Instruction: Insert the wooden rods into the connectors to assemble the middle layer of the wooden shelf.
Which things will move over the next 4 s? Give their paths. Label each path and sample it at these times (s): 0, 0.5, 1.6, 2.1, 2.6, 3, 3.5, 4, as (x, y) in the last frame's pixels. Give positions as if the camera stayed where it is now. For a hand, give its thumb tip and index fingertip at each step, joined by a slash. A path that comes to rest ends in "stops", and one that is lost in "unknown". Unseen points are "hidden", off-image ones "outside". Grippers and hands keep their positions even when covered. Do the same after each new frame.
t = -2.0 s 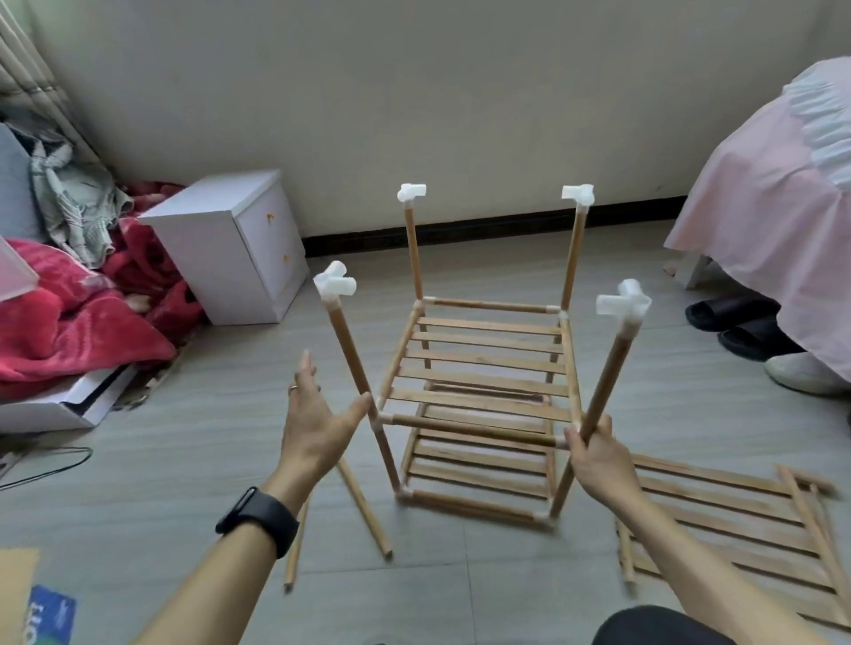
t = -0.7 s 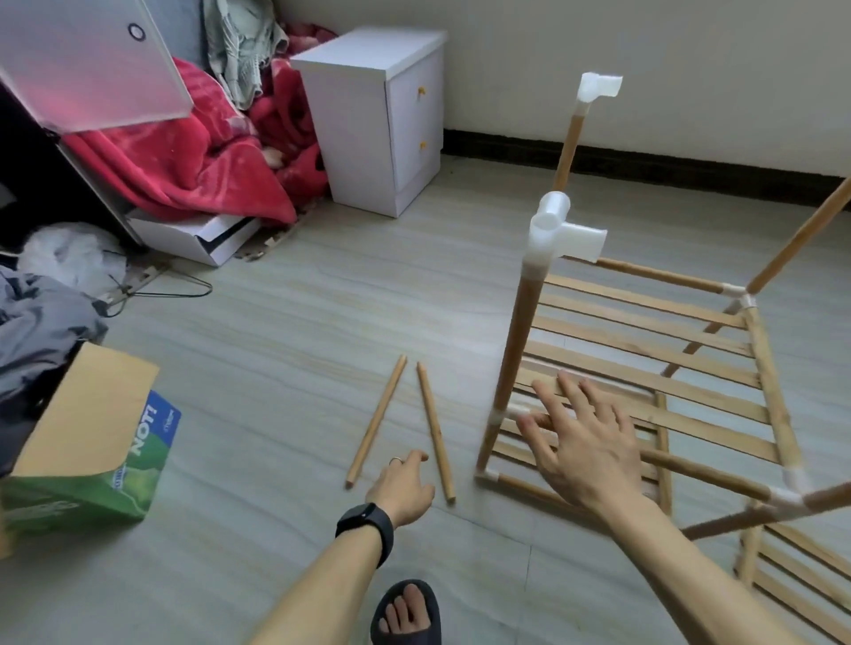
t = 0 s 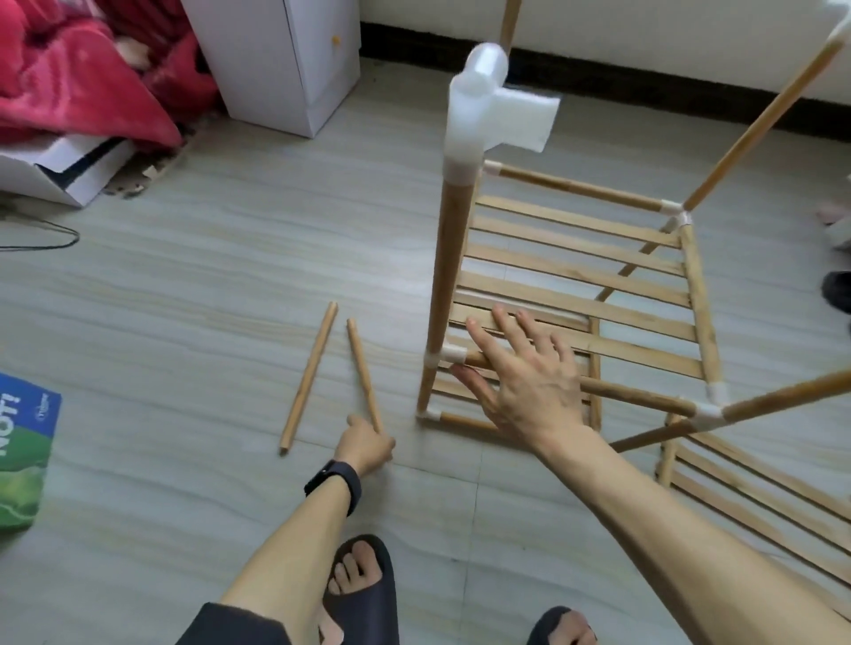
wooden shelf frame with white connectors: (578, 286) (578, 286) (586, 317) (571, 323) (572, 321) (569, 319) (596, 304) (574, 295)
wooden rod: (364, 380) (354, 161) (842, 248) (802, 244) (827, 241) (812, 226) (730, 190) (683, 193)
left hand: (385, 440)/(366, 431) (325, 273)/(329, 250) (489, 109)/(514, 146) (490, 113)/(515, 152) (506, 119)/(531, 163) (512, 118)/(537, 162) (473, 75)/(490, 116) outside/(818, 78)
right hand: (458, 363)/(473, 321) (471, 390)/(474, 334) outside outside/(835, 226) outside/(836, 235) outside/(835, 231) outside outside

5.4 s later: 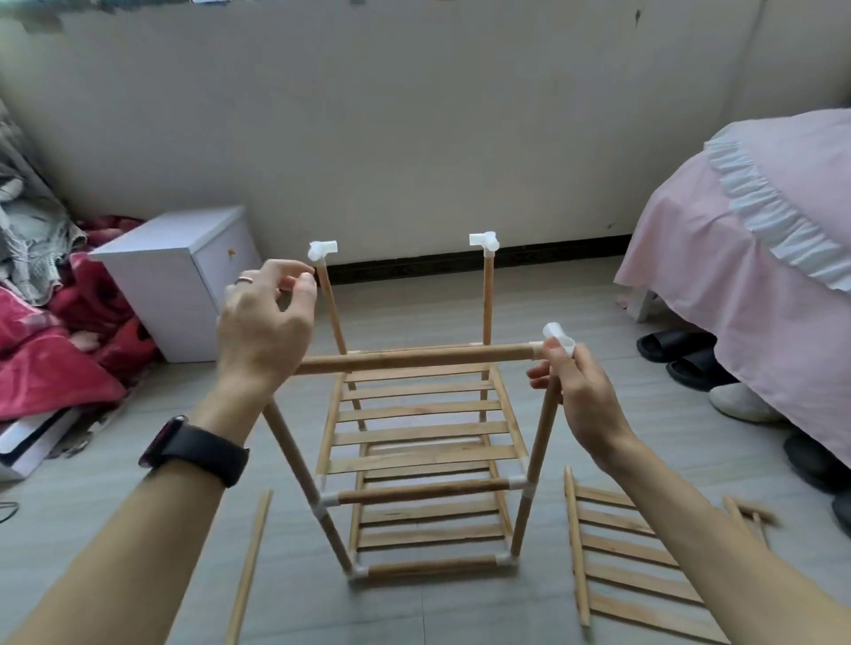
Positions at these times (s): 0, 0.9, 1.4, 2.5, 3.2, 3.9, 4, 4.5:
wooden shelf frame with white connectors: (420, 415) (416, 420) (415, 423) (434, 401) (421, 424) (424, 408) (420, 409) (411, 410)
wooden rod: (406, 358) (437, 356) (436, 366) (546, 299) (469, 233) (386, 237) (385, 237) (377, 241)
left hand: (305, 277)/(311, 275) (275, 299)/(312, 313) (277, 348)/(302, 347) (304, 326)/(294, 289) (400, 402)/(413, 343) (315, 386)/(289, 337) (301, 383)/(273, 335) (297, 433)/(298, 414)
right hand: (549, 334)/(535, 355) (562, 286)/(529, 300) (515, 341)/(538, 364) (507, 374)/(509, 343) (403, 466)/(401, 404) (548, 372)/(554, 372) (537, 371)/(545, 371) (495, 470)/(515, 485)

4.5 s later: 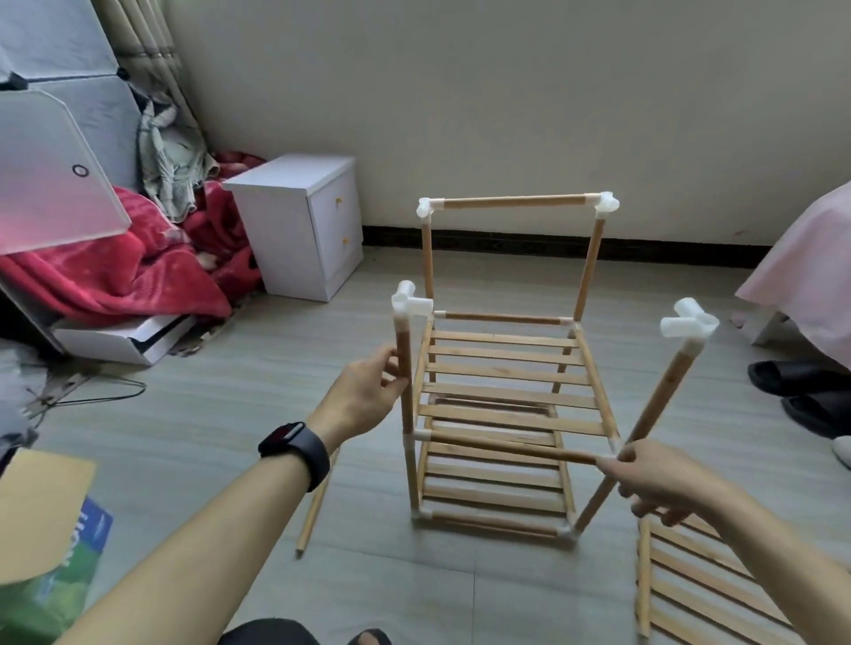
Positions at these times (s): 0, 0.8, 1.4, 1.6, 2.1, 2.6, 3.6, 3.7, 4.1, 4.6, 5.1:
wooden shelf frame with white connectors: (509, 379) (500, 382) (500, 382) (500, 382) (500, 382) (492, 379) (490, 378) (495, 376) (540, 384) (538, 379) (537, 393)
wooden rod: (319, 492) (325, 479) (317, 361) (337, 217) (630, 305) (593, 332) (558, 307) (558, 308) (555, 307) (527, 324) (508, 318)
left hand: (406, 374)/(410, 356) (314, 545)/(320, 543) (297, 363)/(309, 371) (297, 272)/(310, 279) (461, 284)/(486, 295) (402, 290)/(412, 296) (395, 288)/(406, 298) (393, 287)/(405, 296) (508, 295)/(494, 264) (684, 342)/(657, 319) (680, 330)/(660, 319)
right hand: (594, 457)/(613, 477) (434, 470)/(443, 412) (445, 482)/(441, 420) (451, 378)/(466, 367) (595, 282)/(567, 301) (561, 311)/(536, 324) (522, 291)/(502, 316) (526, 300)/(502, 323) (724, 303)/(742, 303) (702, 322)/(669, 341) (688, 333)/(653, 359)

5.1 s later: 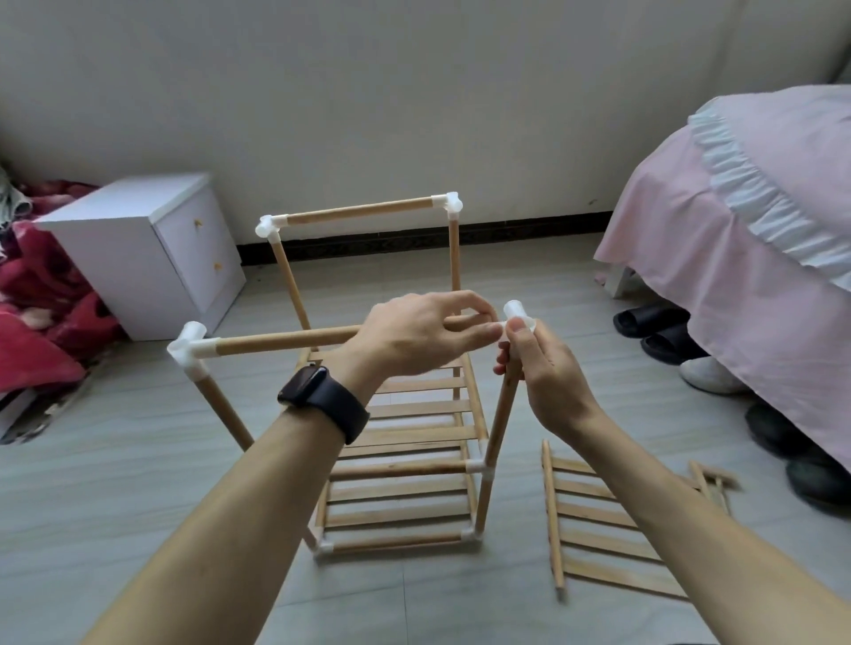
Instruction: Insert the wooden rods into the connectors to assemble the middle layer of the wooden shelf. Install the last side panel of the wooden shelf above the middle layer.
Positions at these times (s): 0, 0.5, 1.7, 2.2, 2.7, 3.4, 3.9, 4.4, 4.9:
wooden shelf frame with white connectors: (392, 406) (393, 408) (370, 393) (367, 398) (372, 392) (347, 410) stops
wooden rod: (359, 210) (359, 210) (354, 208) (350, 209) (348, 207) (310, 218) stops
wooden rod: (352, 335) (349, 337) (366, 336) (360, 344) (358, 330) (308, 356) stops
slatted wooden panel: (628, 529) (628, 529) (628, 529) (628, 529) (628, 529) (628, 529) (628, 516) (617, 507) (599, 386)
left hand: (503, 317)/(493, 307) (500, 319)/(486, 322) (216, 312)/(242, 320) (207, 317)/(233, 333) (208, 305)/(235, 318) (430, 442)/(416, 412) (425, 443)/(417, 440) (427, 448)/(409, 452) (423, 469)/(419, 461)
right hand: (513, 318)/(496, 346) (510, 314)/(495, 339) (473, 304)/(474, 311) (485, 312)/(487, 324) (487, 296)/(482, 315) (534, 352)/(517, 367) (540, 558)/(563, 553) (536, 525)/(545, 529) (531, 439)/(538, 452)

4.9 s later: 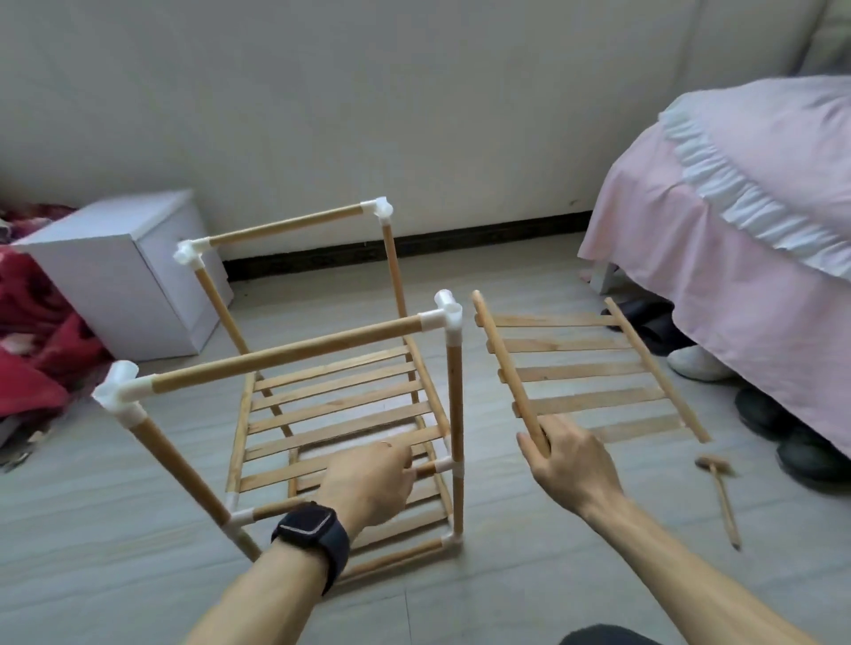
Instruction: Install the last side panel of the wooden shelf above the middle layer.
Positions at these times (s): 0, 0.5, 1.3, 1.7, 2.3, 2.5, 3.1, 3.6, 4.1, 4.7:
wooden shelf frame with white connectors: (339, 419) (339, 419) (339, 419) (339, 419) (339, 419) (339, 419) (318, 422) stops
wooden rod: (290, 351) (290, 351) (290, 351) (290, 351) (290, 351) (290, 351) (291, 370) (290, 373) (290, 379) (276, 378)
slatted wooden panel: (585, 372) (579, 45) (161, 14) (204, 127) (220, 231) (214, 238) (233, 264) (248, 266) (247, 272) (252, 272)
left hand: (417, 467)/(413, 461) (433, 157)/(396, 171) outside/(53, 133) (74, 191)/(122, 216) (122, 331)/(158, 334) (124, 338)/(155, 343) (130, 332)/(156, 346) (128, 331)/(151, 356) (127, 342)/(150, 362) (125, 330)/(103, 329)
right hand: (523, 431)/(531, 444) (468, 272)/(488, 278) (443, 152)/(448, 187) (435, 201)/(429, 247) (417, 254)/(410, 283) (415, 259)/(408, 288) (424, 272)/(413, 288) (423, 279)/(417, 300) (428, 279)/(421, 302) (420, 283)/(414, 301)

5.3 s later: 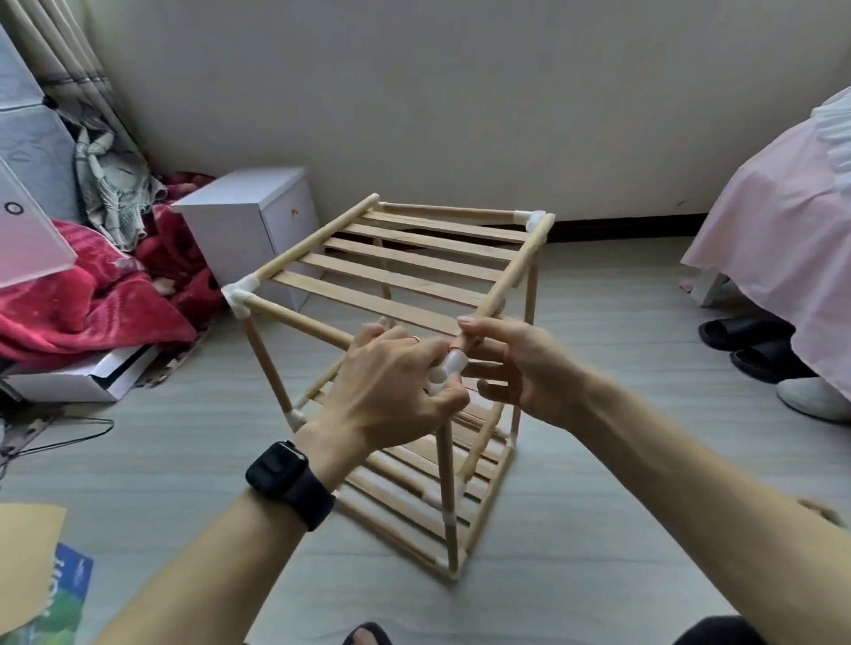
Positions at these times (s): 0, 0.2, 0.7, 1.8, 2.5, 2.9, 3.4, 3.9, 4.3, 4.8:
wooden shelf frame with white connectors: (412, 419) (405, 413) (398, 416) (351, 398) (356, 397) (348, 396) (337, 393) (353, 399) (357, 404) (355, 394)
wooden rod: (449, 213) (447, 216) (444, 223) (201, 271) (210, 268) (201, 269) (207, 252) (272, 225) (317, 215) (347, 215)
wooden rod: (332, 335) (319, 337) (301, 338) (439, 238) (447, 252) (438, 256) (434, 269) (373, 332) (319, 350) (297, 341)
slatted wooden panel: (410, 263) (399, 267) (390, 271) (323, 260) (322, 265) (309, 269) (317, 260) (321, 272) (320, 271) (326, 266)
left hand: (462, 374)/(447, 373) (442, 363)/(418, 357) (411, 360)/(395, 366) (447, 324)/(427, 276) (441, 317)/(432, 300) (423, 326)/(426, 303) (418, 311)/(386, 342) (363, 292)/(343, 318) (457, 331)/(414, 344) (461, 317)/(434, 326)
right hand: (456, 323)/(459, 339) (431, 327)/(436, 340) (414, 327)/(411, 336) (478, 262)/(451, 291) (443, 301)/(435, 339) (432, 304)/(424, 345) (455, 305)/(425, 345) (491, 265)/(472, 275) (478, 285)/(452, 329) (427, 290)/(432, 317)

